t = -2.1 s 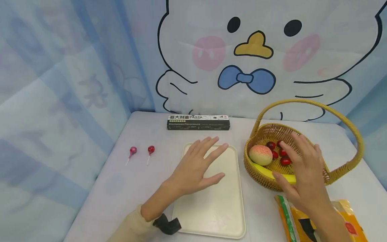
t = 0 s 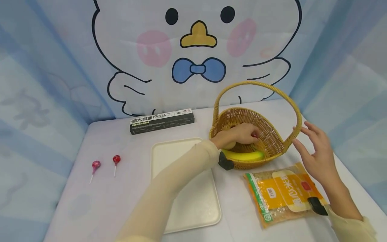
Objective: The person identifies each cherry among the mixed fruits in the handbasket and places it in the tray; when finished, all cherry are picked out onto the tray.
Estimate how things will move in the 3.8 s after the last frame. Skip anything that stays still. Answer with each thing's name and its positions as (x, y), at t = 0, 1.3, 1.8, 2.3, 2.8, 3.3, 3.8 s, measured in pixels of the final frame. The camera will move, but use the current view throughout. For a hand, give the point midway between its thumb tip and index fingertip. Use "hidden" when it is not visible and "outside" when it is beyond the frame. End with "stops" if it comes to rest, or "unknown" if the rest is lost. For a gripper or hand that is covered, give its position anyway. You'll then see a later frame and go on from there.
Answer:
red cherry with stem: hidden (257, 138) (255, 133) (236, 132) (198, 138) (166, 148) (160, 154)
left hand: (259, 139) (259, 141) (258, 133) (241, 133) (204, 139) (171, 149) (167, 155)

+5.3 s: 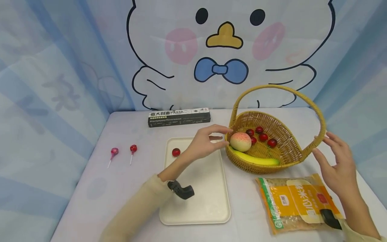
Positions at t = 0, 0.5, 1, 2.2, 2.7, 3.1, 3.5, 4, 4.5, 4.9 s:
red cherry with stem: (272, 143) (272, 143) (272, 143) (272, 143) hidden hidden hidden hidden (269, 133) (244, 135)
left hand: (230, 137) (258, 132) (284, 131) (283, 137) (285, 146) (283, 148) (282, 147) (285, 140) (276, 137) (252, 137)

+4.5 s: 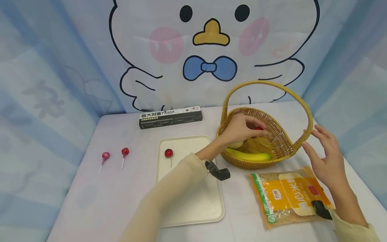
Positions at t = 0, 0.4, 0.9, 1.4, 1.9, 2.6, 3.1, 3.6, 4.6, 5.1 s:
red cherry with stem: (259, 129) (234, 132) (194, 136) (183, 140) (182, 142) (183, 144) (183, 145) stops
left hand: (266, 132) (242, 134) (201, 135) (189, 139) (188, 142) (190, 144) (190, 145) (190, 147) (191, 141) (198, 137)

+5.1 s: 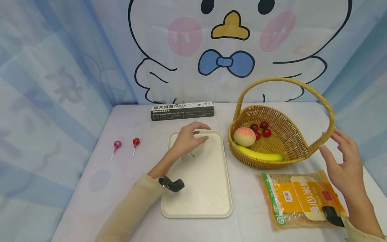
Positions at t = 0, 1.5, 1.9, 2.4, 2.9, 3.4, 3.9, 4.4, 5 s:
left hand: (210, 133) (265, 129) (265, 130) (271, 130) (278, 129) (280, 130) (279, 133) (278, 138) (276, 138)

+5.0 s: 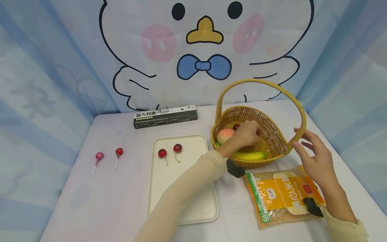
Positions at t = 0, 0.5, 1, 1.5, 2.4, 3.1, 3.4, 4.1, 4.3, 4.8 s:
red cherry with stem: hidden (259, 128) (250, 127) (231, 129) (194, 142) (192, 145) (190, 146) (187, 148) stops
left hand: (258, 137) (263, 130) (256, 128) (238, 131) (202, 143) (198, 146) (196, 147) (196, 146) (200, 144) (213, 138)

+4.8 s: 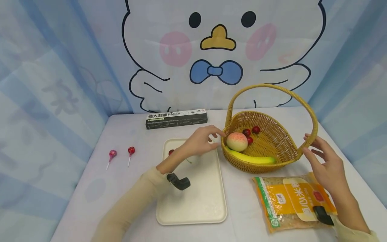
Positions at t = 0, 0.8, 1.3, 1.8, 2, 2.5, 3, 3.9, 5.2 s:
red cherry with stem: (256, 130) (256, 130) (256, 130) (256, 130) (256, 130) (256, 130) (257, 128) (260, 125) (239, 129)
left hand: (223, 140) (260, 132) (263, 128) (263, 127) (267, 126) (272, 120) (271, 122) (263, 128) (243, 131)

